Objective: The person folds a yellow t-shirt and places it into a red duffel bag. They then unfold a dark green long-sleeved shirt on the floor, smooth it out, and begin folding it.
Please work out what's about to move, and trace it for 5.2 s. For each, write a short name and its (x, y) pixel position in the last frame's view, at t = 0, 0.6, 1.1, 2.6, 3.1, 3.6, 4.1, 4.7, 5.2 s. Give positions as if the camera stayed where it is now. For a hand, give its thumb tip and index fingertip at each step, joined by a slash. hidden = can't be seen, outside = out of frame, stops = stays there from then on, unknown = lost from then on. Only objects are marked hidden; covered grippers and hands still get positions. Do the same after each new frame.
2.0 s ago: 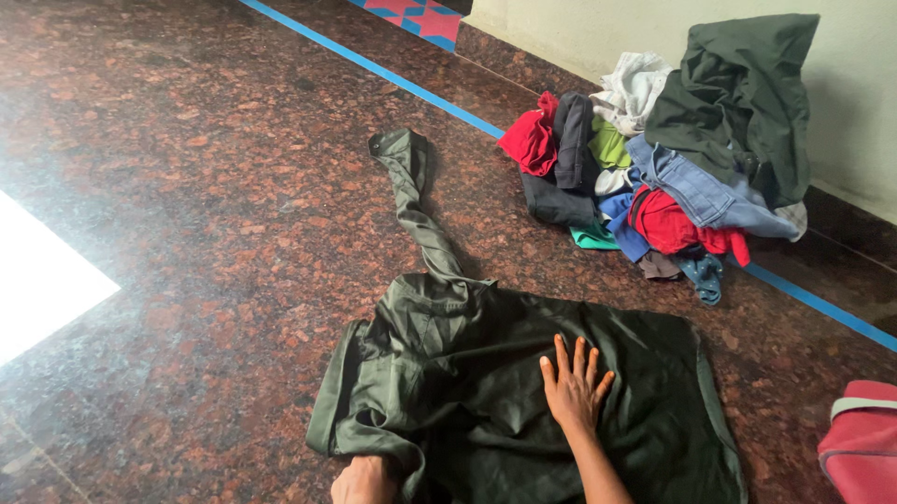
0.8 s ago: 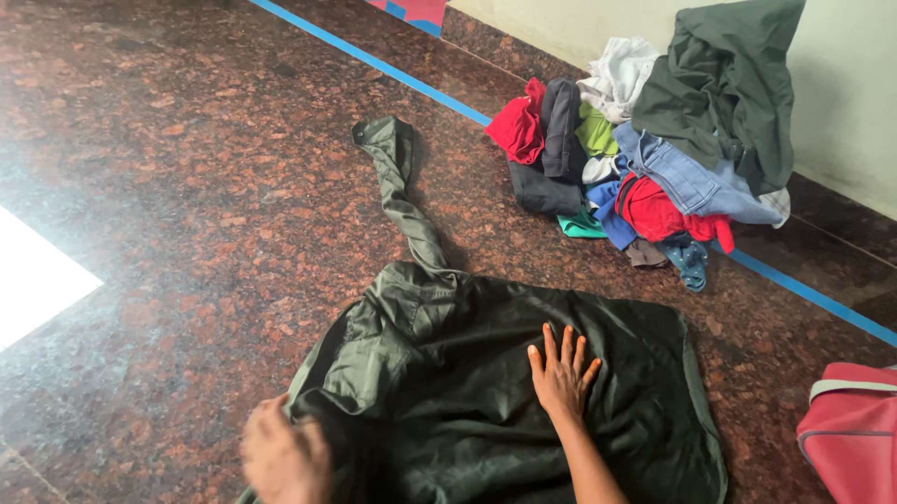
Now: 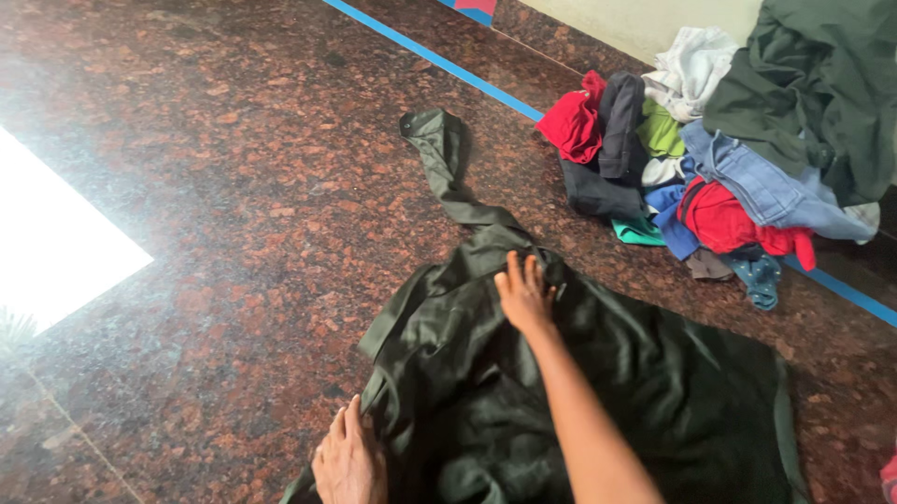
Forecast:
dark green long-sleeved shirt: (561, 392) (582, 404) (592, 403) (593, 395) (588, 402) (594, 396) (571, 390) (579, 402) (555, 376)
left hand: (370, 422)/(353, 393) (297, 431)/(289, 416) (398, 423)/(352, 391) (426, 433)/(402, 400) (425, 428)/(396, 396) (419, 425)/(404, 412) (391, 436)/(389, 388) (416, 432)/(413, 397) (487, 468)/(462, 396)
right hand: (497, 276)/(514, 252) (545, 362)/(557, 332) (552, 361)/(564, 332) (551, 360)/(564, 334) (438, 307)/(432, 278) (459, 290)/(448, 282) (509, 329)/(508, 311) (554, 389)/(565, 359) (581, 386)/(601, 357)

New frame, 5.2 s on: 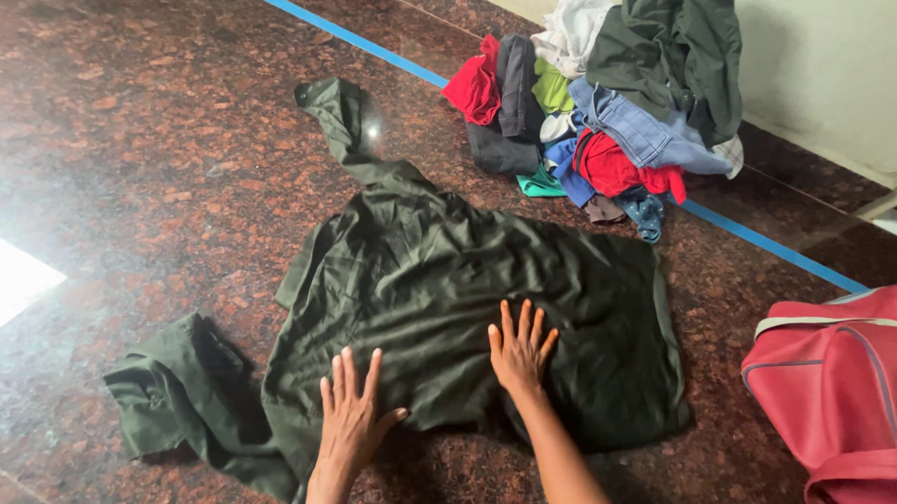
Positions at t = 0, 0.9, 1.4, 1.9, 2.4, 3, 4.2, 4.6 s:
dark green long-sleeved shirt: (462, 322) (462, 307) (471, 326) (468, 325) (470, 329) (465, 339) stops
left hand: (402, 412)/(373, 350) (373, 398)/(381, 380) (347, 427)/(360, 414) (405, 448)/(420, 415) (383, 430)/(373, 430) (351, 441)/(346, 448) (403, 388)/(381, 356) (395, 386)/(371, 357)
right hand: (491, 330)/(507, 302) (654, 371)/(670, 376) (689, 404)/(696, 409) (657, 407)/(661, 402) (662, 418)/(676, 407) (606, 426)/(625, 400) (408, 381)/(410, 346) (555, 369)/(567, 342)

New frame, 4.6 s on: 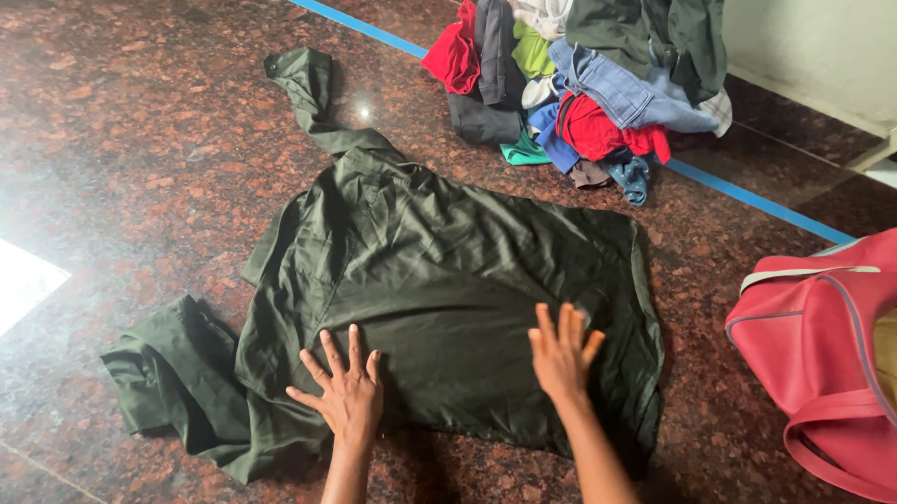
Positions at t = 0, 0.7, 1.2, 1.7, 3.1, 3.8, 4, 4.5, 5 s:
dark green long-sleeved shirt: (442, 308) (437, 309) (441, 312) (449, 306) (448, 314) (439, 287) (437, 282) (428, 270) (431, 271)
left hand: (376, 355)/(350, 328) (374, 350)/(350, 324) (424, 361)/(405, 326) (367, 341)/(339, 318) (406, 330)/(385, 301) (328, 234)/(321, 216) (282, 233)/(275, 216) (262, 239)/(248, 232) (240, 228)/(236, 235)
right hand: (535, 332)/(546, 305) (557, 367)/(571, 340) (535, 357)/(556, 331) (624, 348)/(650, 334) (439, 303)/(451, 274) (437, 296)/(446, 263) (436, 298)/(445, 265) (303, 273)/(299, 241) (362, 214)/(370, 189)

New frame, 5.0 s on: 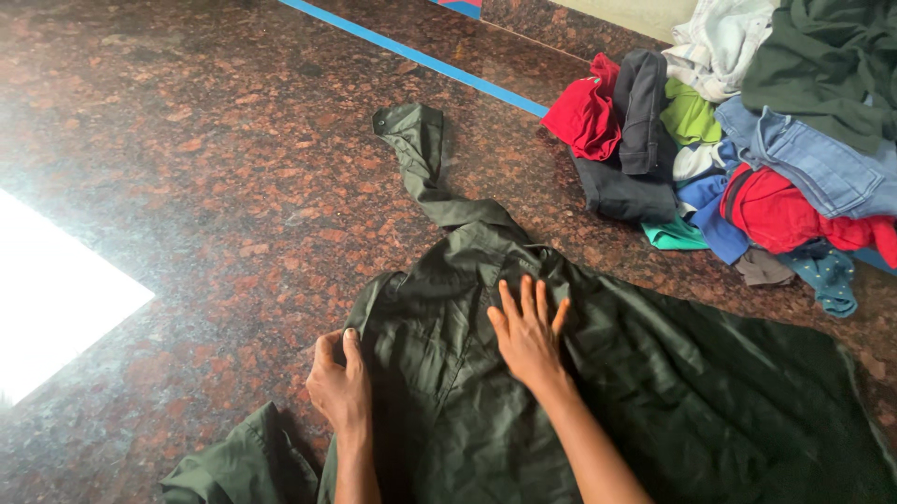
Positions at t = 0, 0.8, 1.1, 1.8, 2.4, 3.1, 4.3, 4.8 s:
dark green long-sleeved shirt: (582, 406) (574, 408) (565, 403) (553, 393) (552, 391) (534, 380) (542, 379) (549, 374)
left hand: (347, 332)/(339, 336) (337, 335)/(326, 338) (335, 333)/(321, 325) (445, 348)/(428, 309) (441, 349)/(425, 308) (418, 364)/(411, 318) (435, 356)/(411, 310) (438, 351)/(411, 309)
right hand: (485, 312)/(496, 280) (508, 355)/(522, 316) (494, 349)/(503, 310) (521, 353)/(526, 315) (544, 348)/(555, 308) (785, 300)/(804, 287) (697, 288)/(712, 263) (557, 265)/(559, 247)

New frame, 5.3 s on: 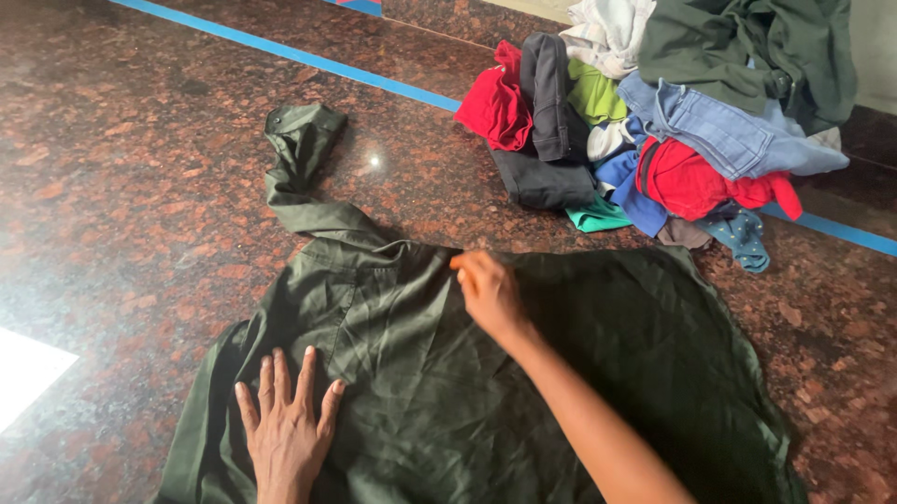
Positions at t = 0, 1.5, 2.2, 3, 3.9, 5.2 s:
right hand: (462, 274)/(456, 265) (384, 340)/(380, 300) (357, 315)/(357, 277) (600, 325)/(613, 293) (642, 303)/(670, 273) (576, 372)/(590, 332)

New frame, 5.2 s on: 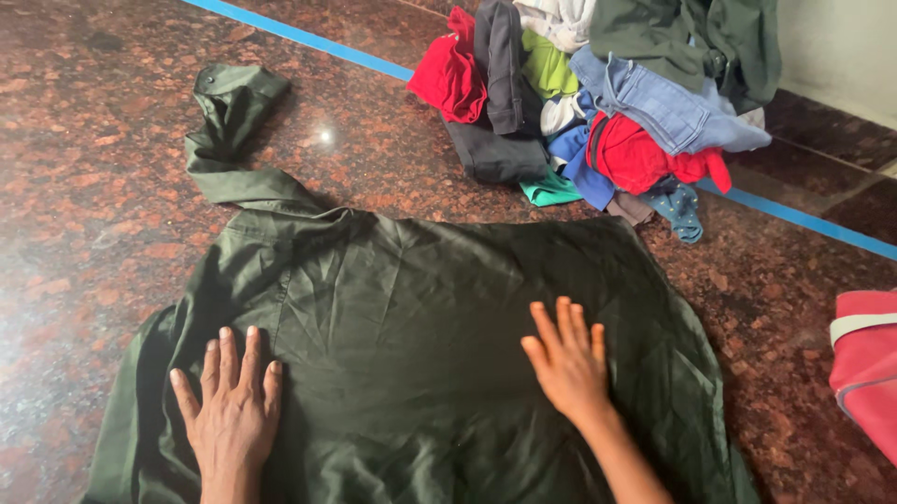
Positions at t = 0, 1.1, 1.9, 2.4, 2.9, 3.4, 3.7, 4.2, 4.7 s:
dark green long-sleeved shirt: (413, 364) (417, 387) (452, 426) (465, 431) (478, 414) (477, 434) (466, 443) (452, 443) (452, 449)
left hand: (275, 368)/(248, 327) (268, 372)/(239, 336) outside outside outside outside outside outside outside
right hand: (527, 342)/(541, 303) (504, 377)/(516, 336) (650, 428)/(662, 392) (653, 455)/(677, 419) (664, 449)/(686, 412) (657, 446)/(680, 414) (409, 481)/(410, 432) outside/(213, 496) outside/(287, 461)

